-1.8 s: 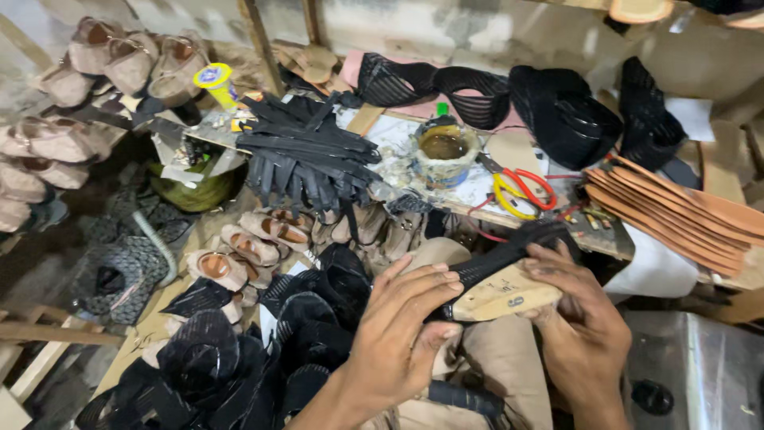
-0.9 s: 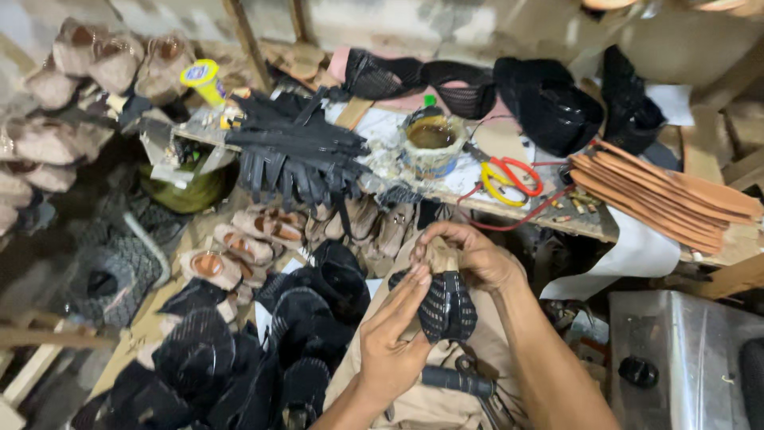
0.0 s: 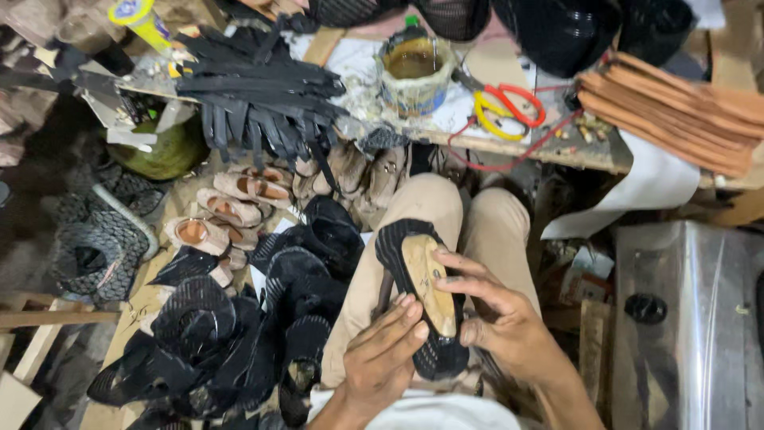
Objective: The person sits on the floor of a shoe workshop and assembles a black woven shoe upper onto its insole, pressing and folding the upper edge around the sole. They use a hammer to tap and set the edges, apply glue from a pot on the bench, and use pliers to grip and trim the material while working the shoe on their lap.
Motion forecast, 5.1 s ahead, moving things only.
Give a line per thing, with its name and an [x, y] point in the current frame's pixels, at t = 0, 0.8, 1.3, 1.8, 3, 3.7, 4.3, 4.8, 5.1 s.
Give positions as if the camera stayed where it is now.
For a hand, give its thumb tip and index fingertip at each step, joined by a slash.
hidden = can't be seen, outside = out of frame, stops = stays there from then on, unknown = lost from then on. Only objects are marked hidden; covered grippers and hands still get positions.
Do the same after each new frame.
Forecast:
black woven shoe on a wooden last: [424, 293] [477, 251] [460, 254] [499, 252] [462, 212] [452, 208] [446, 204] [442, 203] [444, 185]
left hand: [405, 337]/[424, 323] [398, 250]/[407, 192] [430, 241]/[394, 142] [428, 293]/[436, 180] [439, 229]/[435, 177] [424, 209]/[429, 183] [421, 208]/[420, 178] [427, 212]/[423, 176] [420, 169]/[428, 154]
right hand: [461, 336]/[436, 288] [442, 294]/[463, 268] [461, 285]/[494, 282] [550, 214]/[525, 194] [473, 227]/[477, 153] [449, 237]/[457, 183] [443, 234]/[454, 176] [440, 238]/[448, 179] [428, 228]/[447, 157]

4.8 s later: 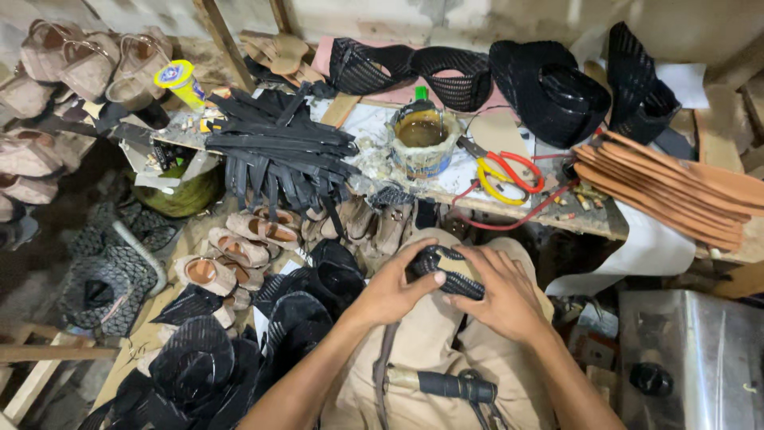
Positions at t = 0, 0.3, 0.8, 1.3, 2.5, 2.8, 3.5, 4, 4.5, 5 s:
black woven shoe on a wooden last: [451, 270] [455, 255] [432, 306] [433, 307] [488, 288] [485, 280] [462, 276] [465, 266] [474, 271] [499, 269]
hammer with black-wrapped handle: [427, 382] [427, 382] hidden hidden [417, 377] [420, 365] [500, 285] [483, 255] [497, 253] [470, 291]
left hand: [437, 278]/[434, 242] [432, 239]/[439, 224] [428, 175]/[449, 205] [431, 178]/[446, 209] [442, 318]/[439, 259] [435, 304]/[433, 250] [440, 302]/[432, 251] [443, 289]/[432, 242] [446, 296]/[442, 252] [444, 296]/[440, 249]
right hand: [449, 304]/[458, 248] [438, 296]/[458, 230] [470, 221]/[455, 208] [465, 234]/[460, 224] [392, 417]/[406, 366] [427, 381]/[416, 353] [459, 305]/[468, 273] [454, 294]/[457, 276] [500, 290]/[503, 247] [468, 308]/[469, 279]

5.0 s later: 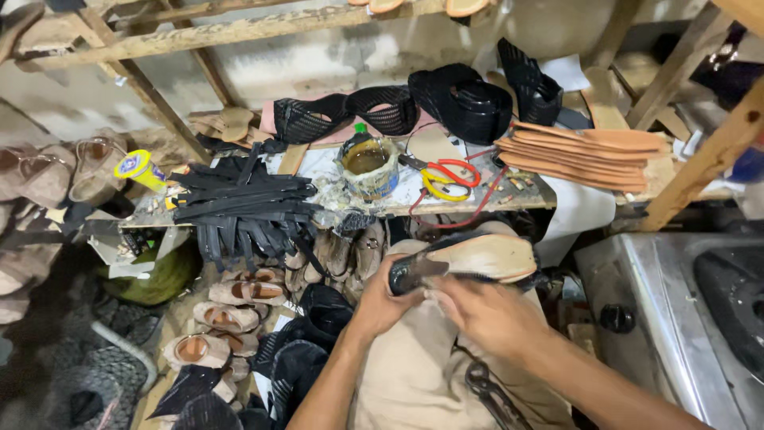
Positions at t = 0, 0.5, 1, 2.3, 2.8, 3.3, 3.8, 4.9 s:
black woven shoe on a wooden last: [466, 263] [474, 257] [593, 262] [416, 371] [437, 374] [419, 392] [423, 376] [424, 388]
hammer with black-wrapped handle: [439, 281] outside stops
left hand: [426, 299]/[413, 260] [463, 299]/[461, 232] [566, 248]/[579, 262] [367, 344]/[386, 346] [383, 337]/[397, 349] [369, 354]/[396, 351] [378, 345]/[392, 352] [391, 346]/[406, 344]
right hand: [445, 299]/[440, 275] [450, 378]/[451, 340] [550, 321]/[618, 298] [445, 332]/[451, 339] [482, 334]/[478, 339] [454, 372]/[448, 359] [465, 346]/[464, 343] [467, 361]/[454, 355]

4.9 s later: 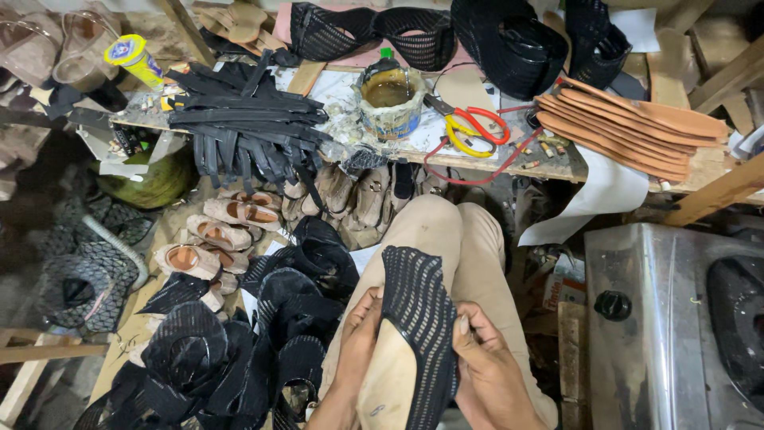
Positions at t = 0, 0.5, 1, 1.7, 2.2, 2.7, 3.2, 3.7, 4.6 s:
black woven shoe on a wooden last: [409, 340] [410, 330] [421, 314] [446, 246] [413, 339] [417, 355] [419, 320] [446, 335] [427, 347]
left hand: [384, 295]/[399, 296] [365, 282]/[383, 297] [383, 265]/[399, 275] [412, 193]/[423, 209] [364, 296]/[382, 306] [399, 312]/[413, 294] [368, 284]/[385, 297] [409, 293]/[418, 298] [415, 312]/[442, 321]
right hand: [458, 323]/[446, 315] [460, 327]/[463, 307] [469, 281]/[462, 279] [486, 212]/[482, 216] [465, 311]/[454, 310] [458, 370]/[425, 300] [451, 335]/[455, 316] [477, 330]/[465, 311] [463, 349]/[467, 296]

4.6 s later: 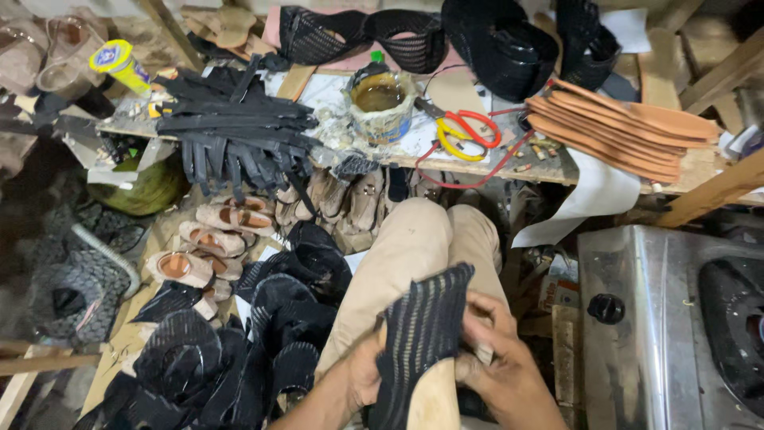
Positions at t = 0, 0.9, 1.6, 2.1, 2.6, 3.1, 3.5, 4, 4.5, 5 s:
black woven shoe on a wooden last: [421, 352] [371, 242] [371, 229] [370, 232] [371, 238] [376, 232] [376, 240] [375, 228] [378, 223] [371, 237]
dark metal pliers: [465, 357] [465, 357] [458, 348] [455, 344] [453, 243] [445, 217] [429, 214] [438, 212] [424, 210] [413, 208]
left hand: [409, 317]/[437, 325] [389, 222]/[373, 184] [406, 230]/[392, 183] [403, 236]/[392, 188] [414, 237]/[405, 191] [419, 236]/[415, 186] [406, 211]/[404, 180] [407, 219]/[400, 187] [405, 217]/[401, 187] [391, 204]/[389, 183]
right hand: [457, 355]/[461, 301] [435, 289]/[440, 280] [460, 362]/[462, 340] [473, 360]/[474, 336] [450, 260]/[453, 239] [469, 239]/[459, 225] [431, 231]/[433, 217] [455, 229]/[451, 221] [447, 229]/[443, 219] [436, 224]/[431, 210]

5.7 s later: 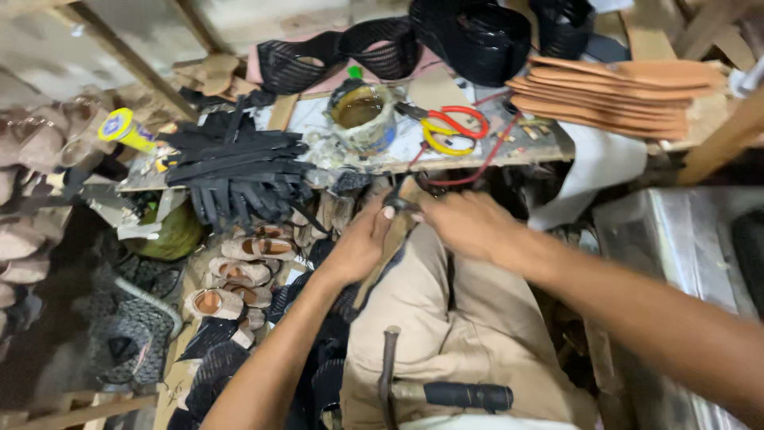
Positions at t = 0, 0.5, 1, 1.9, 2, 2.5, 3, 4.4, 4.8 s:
black woven shoe on a wooden last: [384, 242] [375, 237] [380, 248] [363, 246] [367, 248] [381, 248] [377, 240] [392, 241] [388, 242]
dark metal pliers: [407, 205] [425, 198] [408, 203] [430, 204] [428, 205] [431, 217] [430, 202] [432, 174] [431, 172]
left hand: [392, 213]/[389, 193] [395, 215]/[385, 193] [388, 202]/[396, 189] [415, 220]/[401, 193] [420, 223]/[405, 194] [401, 202]/[402, 188] [410, 212]/[399, 194] [404, 202]/[396, 189] [398, 202]/[397, 187]
right hand: [433, 221]/[425, 208] [446, 217]/[446, 208] [434, 220]/[426, 206] [459, 222]/[454, 221] [456, 224]/[455, 224] [442, 228]/[440, 209] [459, 222]/[453, 216] [420, 191]/[420, 179] [420, 191]/[424, 177]

